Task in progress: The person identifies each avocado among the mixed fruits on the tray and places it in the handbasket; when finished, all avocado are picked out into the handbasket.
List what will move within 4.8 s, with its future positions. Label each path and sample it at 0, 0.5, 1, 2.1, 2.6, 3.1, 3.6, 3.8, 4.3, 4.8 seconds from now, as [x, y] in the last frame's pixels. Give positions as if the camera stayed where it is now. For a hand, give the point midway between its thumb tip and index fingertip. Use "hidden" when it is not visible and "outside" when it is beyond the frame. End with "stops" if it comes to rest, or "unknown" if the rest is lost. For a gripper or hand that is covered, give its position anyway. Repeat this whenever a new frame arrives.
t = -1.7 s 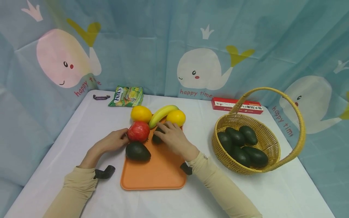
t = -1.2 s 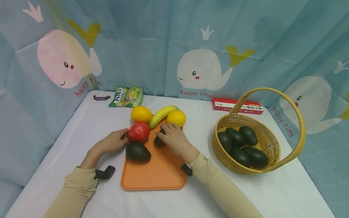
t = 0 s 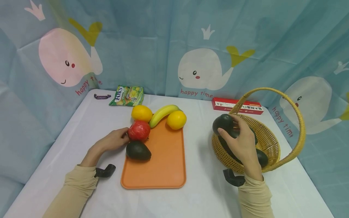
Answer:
dark green avocado: [224, 125] [228, 128] [227, 128] [227, 132] stops
right hand: [222, 123] [227, 125] [226, 125] [225, 130] [226, 132] [224, 138] [223, 140] [223, 140] [223, 141] [223, 136]

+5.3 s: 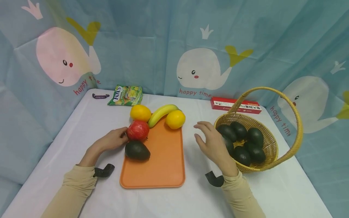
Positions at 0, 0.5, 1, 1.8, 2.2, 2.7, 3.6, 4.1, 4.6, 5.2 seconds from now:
dark green avocado: [137, 151] [137, 151] [137, 151] [136, 153] [142, 159] [158, 153] [243, 127] [241, 134] stops
right hand: [191, 132] [143, 151] [136, 163] [132, 163] [135, 167] [149, 154] [240, 124] [237, 132] [236, 136] [236, 136]

